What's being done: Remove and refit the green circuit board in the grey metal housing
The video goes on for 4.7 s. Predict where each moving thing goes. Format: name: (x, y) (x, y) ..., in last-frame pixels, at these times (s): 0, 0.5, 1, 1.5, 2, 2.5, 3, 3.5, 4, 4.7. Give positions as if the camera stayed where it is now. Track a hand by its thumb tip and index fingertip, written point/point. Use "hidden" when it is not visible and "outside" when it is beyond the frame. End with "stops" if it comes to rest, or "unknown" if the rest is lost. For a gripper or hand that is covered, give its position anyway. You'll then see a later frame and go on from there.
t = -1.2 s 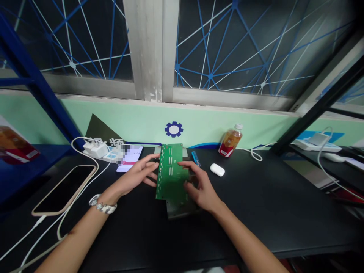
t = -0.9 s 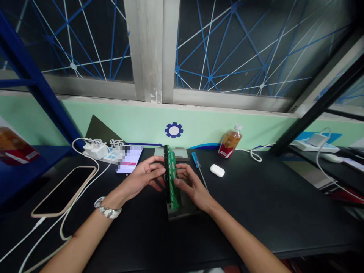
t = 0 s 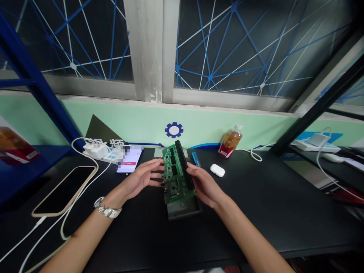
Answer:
green circuit board: (177, 173) (176, 172) (178, 174) (172, 175) (172, 178) (165, 171) (167, 174) (167, 175) stops
left hand: (159, 162)/(167, 162) (158, 162)/(169, 163) (163, 166)/(172, 163) (167, 168)/(170, 162) (170, 168)/(178, 175) (164, 163)/(170, 165) (169, 167)/(171, 162) (168, 165)/(170, 163) stops
right hand: (187, 171)/(176, 162) (178, 177)/(172, 168) (178, 178)/(174, 169) (179, 180)/(177, 161) (176, 185)/(176, 162) (172, 205)/(170, 175) (175, 207)/(174, 203) (172, 209)/(172, 206) (170, 211)/(171, 209) (170, 212)/(172, 211)

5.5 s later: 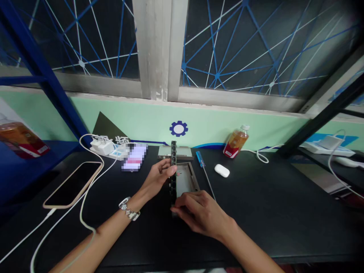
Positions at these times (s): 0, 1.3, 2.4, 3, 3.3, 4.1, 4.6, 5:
green circuit board: (173, 176) (180, 173) (181, 176) (184, 185) (180, 181) (185, 173) (177, 165) (178, 168)
left hand: (175, 167)/(177, 163) (171, 164)/(176, 157) (180, 197)/(189, 180) (178, 193)/(174, 151) (173, 183)/(170, 147) (168, 173)/(174, 170) (168, 168)/(166, 172) (172, 165)/(175, 164)
right hand: (176, 211)/(179, 210) (182, 194)/(190, 194) (189, 177)/(185, 172) (189, 182)/(181, 176) (188, 187)/(181, 183) (201, 166)/(193, 178) (192, 191)/(186, 173) (178, 199)/(179, 172)

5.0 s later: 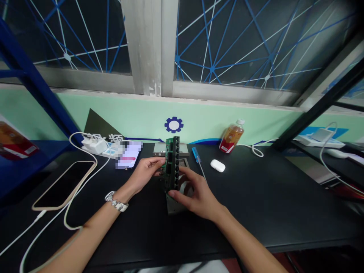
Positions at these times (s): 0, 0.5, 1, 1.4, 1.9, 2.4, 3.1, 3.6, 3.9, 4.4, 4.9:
green circuit board: (172, 165) (171, 165) (170, 165) (168, 167) (172, 167) (174, 168) (179, 175) (180, 173) (168, 164) (173, 167) (174, 160)
left hand: (166, 161)/(169, 160) (169, 161)/(173, 161) (166, 160)/(171, 155) (165, 158)/(171, 154) (168, 160)/(171, 154) (162, 160)/(168, 153) (168, 160)/(170, 157) (171, 165)/(175, 161) (161, 157)/(163, 152) (166, 163)/(166, 164) (160, 160)/(163, 162)
right hand: (171, 195)/(173, 168) (167, 197)/(171, 166) (167, 198)/(172, 165) (165, 215)/(172, 161) (176, 188)/(175, 164) (183, 175)/(180, 163) (175, 184)/(173, 168) (178, 195)/(179, 176) (189, 167)/(184, 170) (180, 171)/(175, 171) (186, 166)/(187, 168)

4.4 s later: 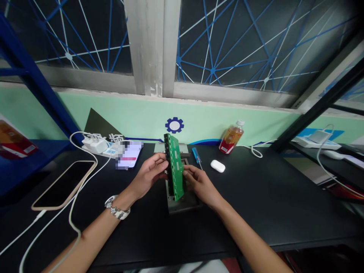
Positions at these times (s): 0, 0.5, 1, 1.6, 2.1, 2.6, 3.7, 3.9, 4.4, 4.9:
green circuit board: (175, 167) (176, 160) (182, 176) (178, 170) (178, 175) (180, 171) (177, 174) (179, 171) (174, 178) (176, 185)
left hand: (168, 163)/(168, 164) (162, 160)/(164, 162) (167, 171)/(169, 161) (169, 170)/(167, 169) (177, 173)/(172, 169) (171, 165)/(169, 169) (173, 168)/(174, 170) (173, 167)/(174, 170) (170, 169)/(166, 163) (172, 175)/(167, 158)
right hand: (182, 171)/(177, 171) (188, 166)/(188, 168) (196, 170)/(193, 159) (191, 172)/(190, 159) (178, 177)/(178, 182) (182, 176)/(181, 178) (171, 208)/(173, 163) (174, 196)/(175, 168) (185, 174)/(187, 160) (185, 175)/(182, 161)

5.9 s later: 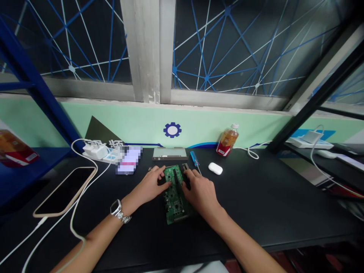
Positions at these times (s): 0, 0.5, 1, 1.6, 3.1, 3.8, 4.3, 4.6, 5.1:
blue-handled screwdriver: (196, 163) (196, 163) (196, 163) (196, 163) (196, 163) (196, 163) (198, 168) (197, 169) (184, 130)
left hand: (171, 182)/(169, 167) (170, 180)/(169, 167) (168, 168)/(172, 165) (168, 167)/(173, 168) (148, 168)/(149, 168) (150, 169)/(152, 170) (157, 166)/(158, 168) (165, 166)/(164, 167) (159, 163)/(160, 162)
right hand: (186, 182)/(185, 176) (188, 182)/(187, 175) (177, 188)/(181, 188) (180, 186)/(184, 189) (192, 191)/(187, 175) (194, 183)/(192, 178) (196, 173)/(203, 173) (200, 172)/(203, 174) (182, 133)/(188, 135)

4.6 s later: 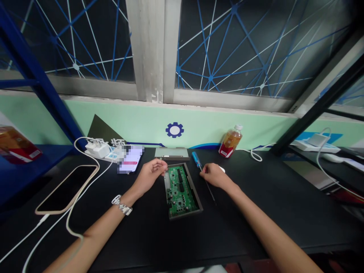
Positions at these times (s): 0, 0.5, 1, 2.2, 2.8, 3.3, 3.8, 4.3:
blue-handled screwdriver: (201, 171) (191, 131) (191, 138) (190, 140) (193, 133) (176, 136) (171, 141) (171, 140)
left hand: (168, 166)/(166, 167) (161, 163)/(162, 162) (157, 162)/(158, 162) (157, 162)/(158, 163) (163, 163)/(164, 163) (166, 170)/(168, 165) (166, 170)/(170, 167) (172, 167)/(173, 163)
right hand: (202, 173)/(205, 175) (185, 133)/(191, 135) (180, 141)/(183, 144) (178, 143)/(181, 145) (181, 141)/(182, 143) (170, 148)/(173, 153) (166, 150)/(169, 154) (165, 151)/(171, 155)

